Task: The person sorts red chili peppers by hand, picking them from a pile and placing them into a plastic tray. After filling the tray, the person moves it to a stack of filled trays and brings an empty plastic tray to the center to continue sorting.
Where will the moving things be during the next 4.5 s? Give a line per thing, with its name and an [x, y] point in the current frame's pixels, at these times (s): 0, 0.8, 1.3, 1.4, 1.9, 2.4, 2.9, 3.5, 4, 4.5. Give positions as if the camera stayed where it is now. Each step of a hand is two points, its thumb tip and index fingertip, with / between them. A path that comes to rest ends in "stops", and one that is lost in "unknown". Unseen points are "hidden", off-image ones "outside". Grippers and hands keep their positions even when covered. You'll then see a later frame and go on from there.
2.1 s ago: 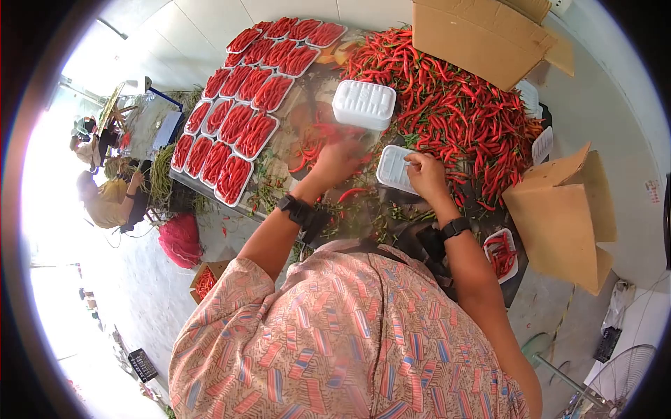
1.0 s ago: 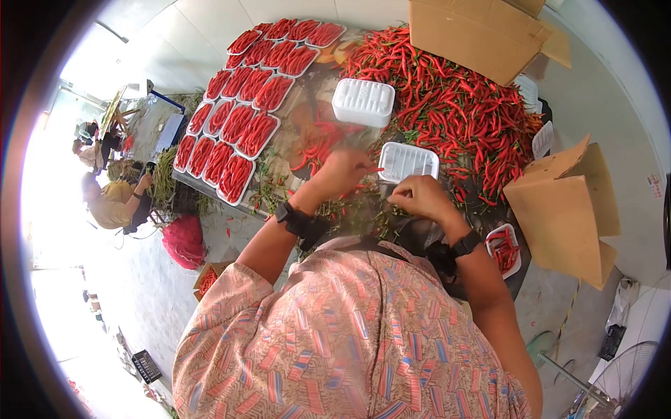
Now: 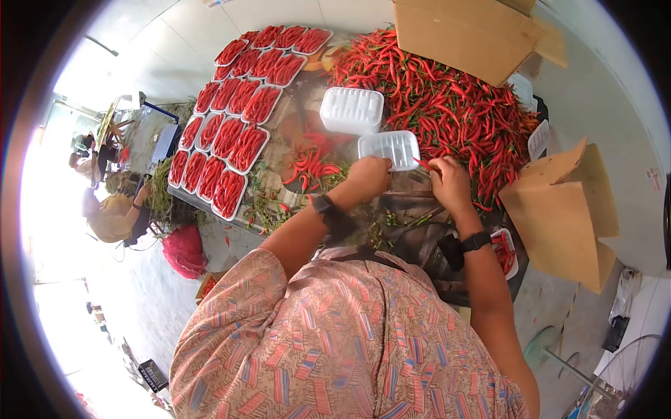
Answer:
red chili pepper: [428, 166] [398, 156] [398, 155] [398, 155] [390, 149] stops
red chili pepper: hidden hidden hidden hidden [364, 153] [378, 163] [379, 163] [408, 156] [506, 222] hidden
left hand: [386, 176]/[383, 171] [387, 178]/[386, 178] [347, 146]/[352, 140] [344, 148]/[350, 142] [356, 159]/[359, 153] [365, 171]/[367, 162] [359, 157]/[363, 144] [376, 185]/[377, 170] [373, 182]/[377, 169] [371, 183]/[374, 174]
right hand: [433, 172]/[431, 166] [406, 157]/[406, 151] [407, 159]/[408, 150] [407, 161]/[409, 152] [390, 162]/[390, 151] [383, 167]/[382, 159] [382, 168]/[381, 160] [411, 159]/[412, 153] [509, 227]/[512, 222] [472, 207]/[476, 198]

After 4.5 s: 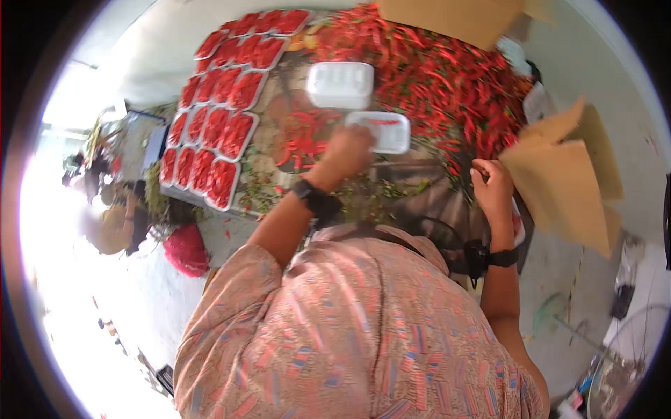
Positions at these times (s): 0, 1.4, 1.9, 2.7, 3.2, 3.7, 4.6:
red chili pepper: hidden [344, 131] [358, 130] [367, 115] [356, 117] stops
left hand: [367, 155]/[369, 145] [337, 122]/[339, 121] [357, 122]/[357, 118] [360, 116]/[366, 113] [315, 117]/[316, 111] [321, 125]/[323, 119] [345, 143]/[346, 140]
right hand: [473, 172]/[476, 162] [366, 139]/[362, 134] [368, 136]/[368, 133] [383, 138]/[383, 139] [386, 139]/[386, 138] [382, 142]/[382, 141] [358, 130]/[359, 131]

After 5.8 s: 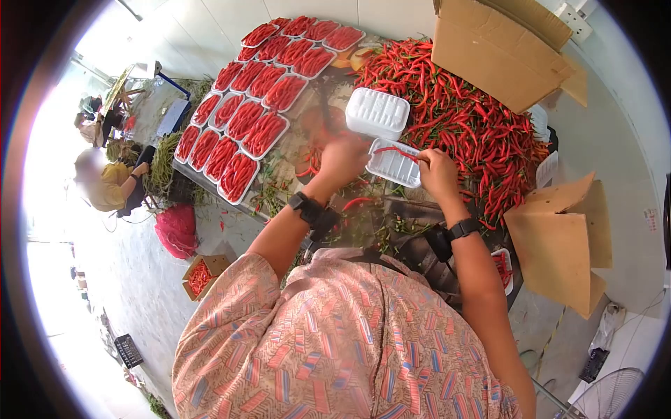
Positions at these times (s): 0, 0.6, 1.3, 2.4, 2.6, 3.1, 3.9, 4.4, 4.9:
red chili pepper: [417, 158] [403, 155] [404, 154] [402, 155] hidden hidden hidden hidden hidden
red chili pepper: hidden hidden hidden hidden [328, 130] [363, 155] [393, 151] stops
left hand: [371, 154]/[366, 148] [386, 150]/[396, 150] [390, 152]/[388, 153] [336, 142]/[334, 135] [337, 146]/[339, 142] [367, 157]/[370, 156] [378, 153]/[381, 149] [381, 148]/[383, 148] [382, 148]/[383, 148]
right hand: [420, 162]/[420, 157] [413, 162]/[413, 158] [412, 163]/[413, 158] [401, 175]/[402, 171] [373, 168]/[374, 162] [376, 169]/[374, 166] [399, 188]/[402, 190] [408, 182]/[409, 183] [410, 182]/[410, 182]

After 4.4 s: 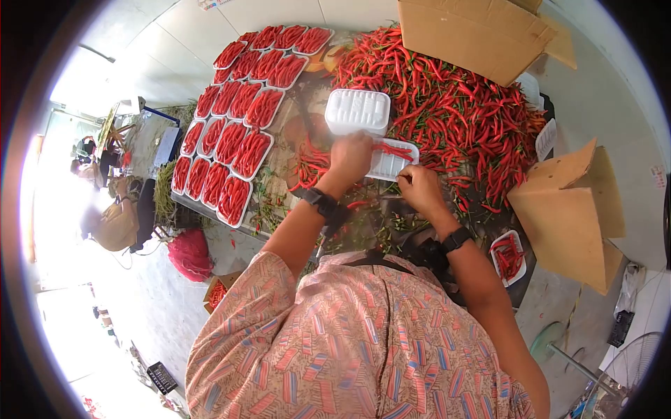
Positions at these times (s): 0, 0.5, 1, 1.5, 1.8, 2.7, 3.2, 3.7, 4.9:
red chili pepper: hidden hidden hidden hidden hidden [371, 183] [382, 183] [398, 156] [400, 154]
left hand: [368, 148]/[370, 147] [368, 148]/[369, 148] [322, 159]/[326, 151] [320, 167]/[325, 154] [318, 168]/[318, 158] [366, 187]/[366, 182] [380, 185]/[379, 182] [364, 162]/[365, 159] [308, 162]/[308, 156]
right hand: [400, 179]/[401, 179] [402, 179]/[402, 178] [391, 183]/[400, 186] [388, 186]/[394, 186] [386, 186]/[391, 184] [383, 187]/[384, 184] [390, 187]/[390, 182] [413, 165]/[413, 162] [410, 156]/[412, 158]

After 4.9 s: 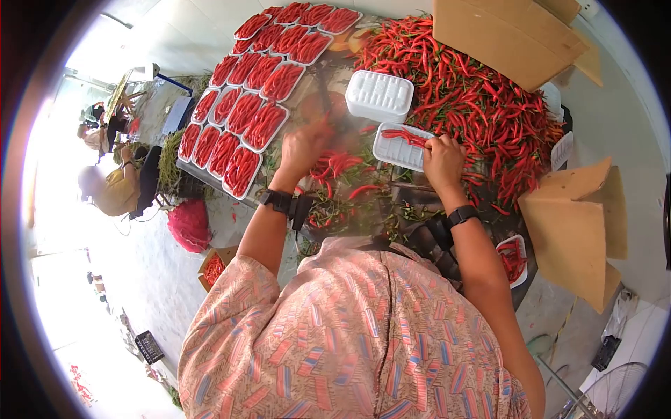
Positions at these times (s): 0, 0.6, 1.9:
left hand: [324, 139]/[324, 133] [331, 133]/[335, 129] [375, 168]/[379, 164]
right hand: [428, 147]/[429, 148] [429, 154]/[430, 154] [401, 169]/[398, 176]

